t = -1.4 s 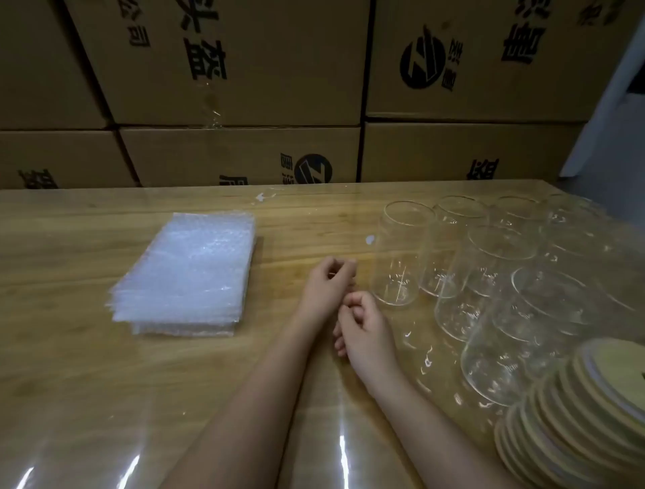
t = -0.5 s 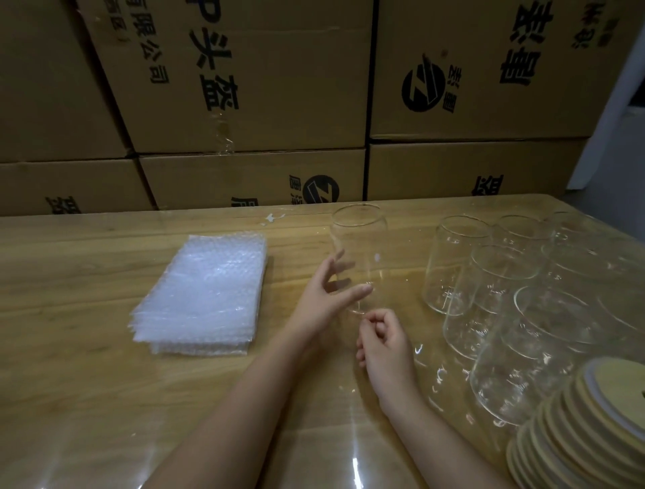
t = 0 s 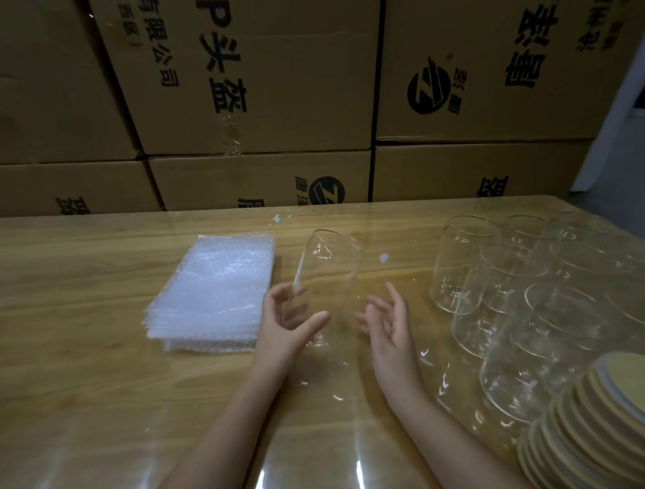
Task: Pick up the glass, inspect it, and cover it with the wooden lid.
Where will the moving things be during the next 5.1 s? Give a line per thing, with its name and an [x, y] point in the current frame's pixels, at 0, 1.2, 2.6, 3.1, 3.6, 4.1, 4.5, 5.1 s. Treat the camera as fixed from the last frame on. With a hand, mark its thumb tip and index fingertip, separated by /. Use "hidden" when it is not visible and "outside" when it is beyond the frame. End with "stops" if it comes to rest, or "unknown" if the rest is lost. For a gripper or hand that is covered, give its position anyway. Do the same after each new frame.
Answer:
clear drinking glass: [324, 285] [329, 291] [331, 302] [328, 302] [329, 294] [341, 313] [354, 300] [352, 309]
left hand: [329, 318]/[298, 284] [311, 304]/[288, 280] [294, 300]/[287, 280] [281, 294]/[287, 285] [300, 307]/[283, 279] [297, 301]/[301, 286] [304, 300]/[333, 301] [361, 326]/[365, 284]
right hand: [365, 303]/[377, 281] [373, 295]/[383, 272] [399, 275]/[371, 294] [394, 280]/[356, 274] [385, 290]/[378, 271] [399, 277]/[381, 262] [355, 292]/[404, 259] [365, 277]/[384, 244]

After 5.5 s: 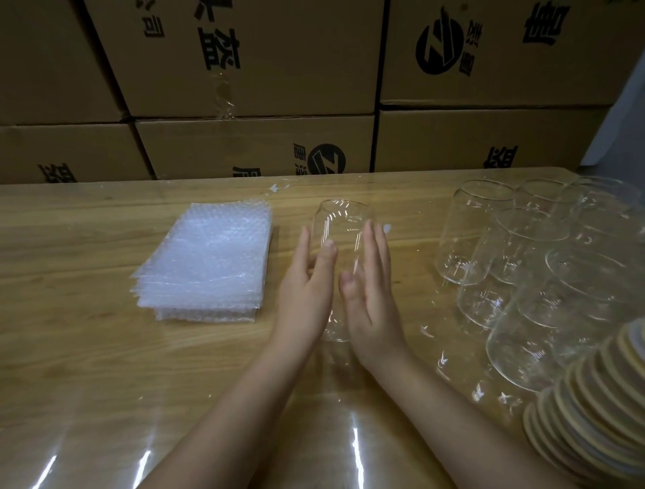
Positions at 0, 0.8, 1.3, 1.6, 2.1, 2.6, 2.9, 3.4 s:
clear drinking glass: [340, 268] [363, 271] [313, 273] [349, 280] [339, 266] [353, 278] [338, 272] [338, 277]
left hand: [334, 239]/[321, 215] [337, 249]/[330, 213] [266, 227]/[314, 232] [303, 240]/[346, 241] [310, 230]/[335, 216] [307, 252]/[339, 228] [311, 245]/[339, 226] [294, 255]/[330, 226]
right hand: [340, 267]/[362, 218] [402, 243]/[360, 227] [335, 277]/[344, 226] [389, 226]/[338, 219] [340, 257]/[301, 282] [341, 259]/[327, 261] [344, 266]/[305, 279] [339, 276]/[318, 274]

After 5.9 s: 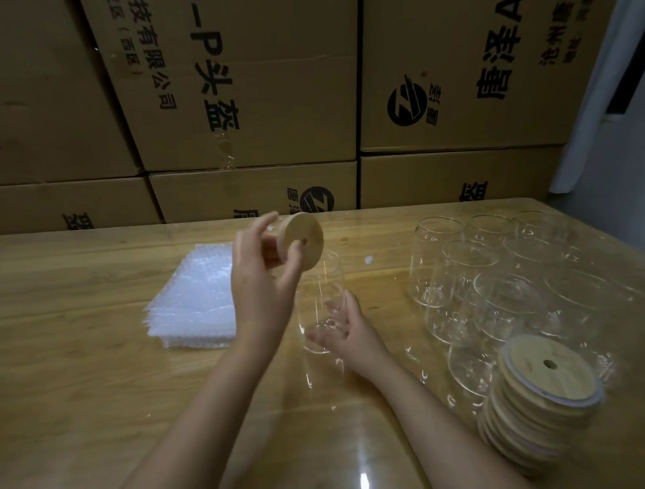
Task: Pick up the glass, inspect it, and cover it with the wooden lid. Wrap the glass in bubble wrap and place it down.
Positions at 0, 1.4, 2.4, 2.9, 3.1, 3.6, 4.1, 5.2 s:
clear drinking glass: [321, 301] [317, 303] [315, 302] [301, 301] stops
round wooden lid: [300, 241] [311, 259] [313, 260] [303, 258] stops
bubble wrap pouch: [207, 288] [207, 288] [207, 288] [213, 230] [228, 222] [271, 198] [271, 227] [287, 260]
left hand: [296, 243]/[285, 218] [330, 268]/[319, 249] [236, 310]/[236, 293] [194, 224]/[197, 221] unknown
right hand: [304, 333]/[332, 283] [305, 333]/[329, 282] [310, 338]/[330, 285] [343, 287]/[353, 260] [327, 245]/[348, 211] [347, 204]/[344, 209] [351, 218]/[349, 223] [332, 220]/[343, 187]

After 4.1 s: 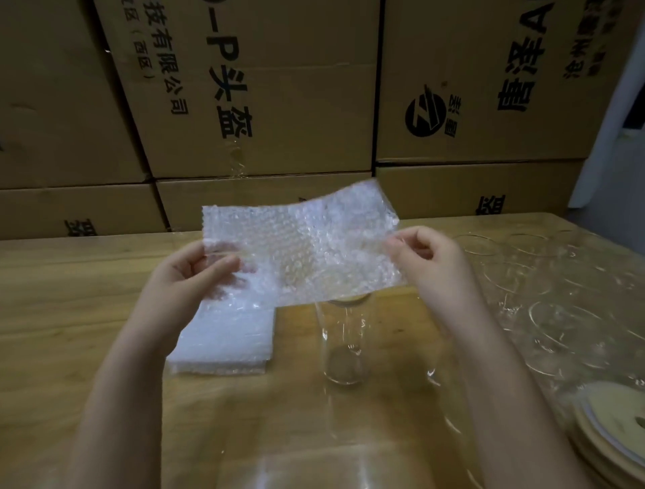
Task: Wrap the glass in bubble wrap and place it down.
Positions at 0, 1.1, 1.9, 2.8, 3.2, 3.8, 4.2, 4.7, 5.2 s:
clear drinking glass: [345, 338] [345, 338] [345, 338] [345, 338] [345, 338] [345, 338] [344, 337] [361, 274] [331, 231]
round wooden lid: [343, 288] [343, 288] hidden hidden hidden hidden [345, 285] [376, 233] [413, 185]
bubble wrap pouch: [302, 248] [322, 287] [294, 282] [354, 236] [315, 250] [293, 290] [275, 282] [284, 297] [289, 308]
left hand: [233, 262]/[241, 247] [244, 262]/[241, 253] [254, 245]/[263, 266] [335, 262]/[339, 267] [371, 308]/[386, 284] [280, 208]/[272, 199] [239, 222]/[236, 230] [257, 237]/[257, 242] [268, 248]/[264, 249]
right hand: [387, 237]/[385, 243] [369, 240]/[383, 204] [337, 253]/[319, 252] [324, 261]/[310, 257] unknown

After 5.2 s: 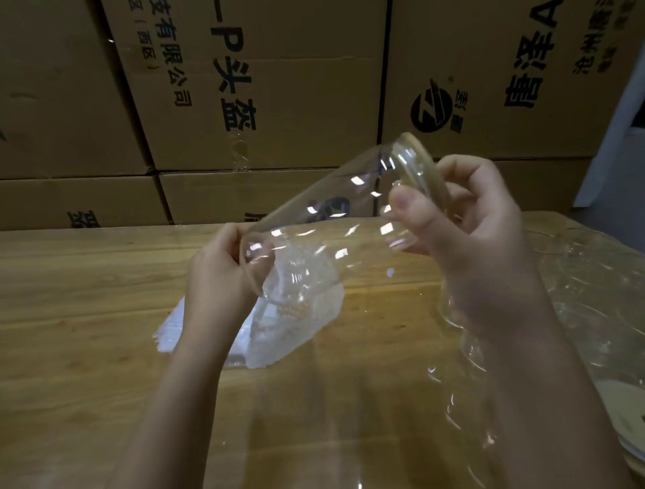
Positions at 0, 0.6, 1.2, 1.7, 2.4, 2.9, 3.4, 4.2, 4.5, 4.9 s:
clear drinking glass: [338, 222] [347, 253] [333, 301] [321, 320] [318, 318] [329, 316] [329, 316] [332, 321] [332, 322] [332, 316]
round wooden lid: [423, 175] [387, 194] [342, 251] [329, 278] [321, 277] [327, 272] [324, 272] [335, 276] [337, 277] [334, 271]
bubble wrap pouch: [292, 300] [323, 291] [323, 317] [315, 325] [319, 310] [329, 305] [330, 302] [331, 318] [331, 318] [332, 310]
left hand: [272, 240]/[268, 241] [292, 245]/[293, 249] [297, 256]/[298, 258] [303, 261]/[303, 266] [286, 278]/[284, 261] [330, 271]/[330, 254] [295, 277]/[294, 276] [307, 290]/[312, 285] [307, 286]/[309, 280] [289, 268]/[284, 268]
right hand: [392, 194]/[420, 171] [341, 234]/[388, 186] [309, 285]/[339, 252] [296, 309]/[325, 277] [356, 240]/[343, 242] [397, 252]/[362, 226] [393, 235]/[373, 242] [309, 287]/[331, 268] [324, 279]/[332, 268] [388, 261]/[378, 263]

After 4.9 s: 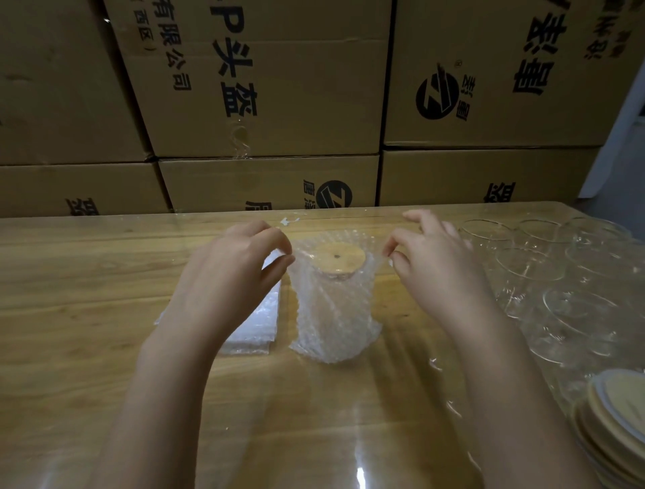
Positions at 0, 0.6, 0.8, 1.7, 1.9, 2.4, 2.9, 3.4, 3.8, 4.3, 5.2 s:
clear drinking glass: [337, 302] [337, 296] [338, 296] [304, 211] [269, 169] [258, 208] [259, 223] [254, 226] [254, 225] [255, 222] [242, 232]
round wooden lid: [338, 258] [335, 254] [336, 252] [288, 161] [248, 125] [253, 179] [256, 193] [249, 193] [249, 193] [250, 190] hidden
bubble wrap pouch: [336, 297] [335, 286] [335, 285] [295, 194] [258, 153] [258, 197] [258, 212] [253, 215] [253, 214] [256, 212] [242, 228]
left hand: [292, 254]/[287, 254] [278, 254]/[287, 251] [315, 286]/[293, 217] [319, 201]/[290, 176] [287, 157]/[242, 137] [275, 205]/[237, 176] [276, 220]/[253, 191] [272, 217]/[237, 191] [262, 200]/[237, 190] [257, 180]/[247, 182] [240, 207]/[205, 212]
right hand: [393, 249]/[382, 250] [388, 247]/[374, 240] [380, 236]/[379, 235] [374, 276]/[371, 271] [357, 316]/[348, 308] [346, 319]/[336, 316] [346, 317]/[334, 311] [346, 318]/[335, 314] [346, 318]/[335, 314] [346, 318]/[334, 315] [342, 322]/[331, 319]

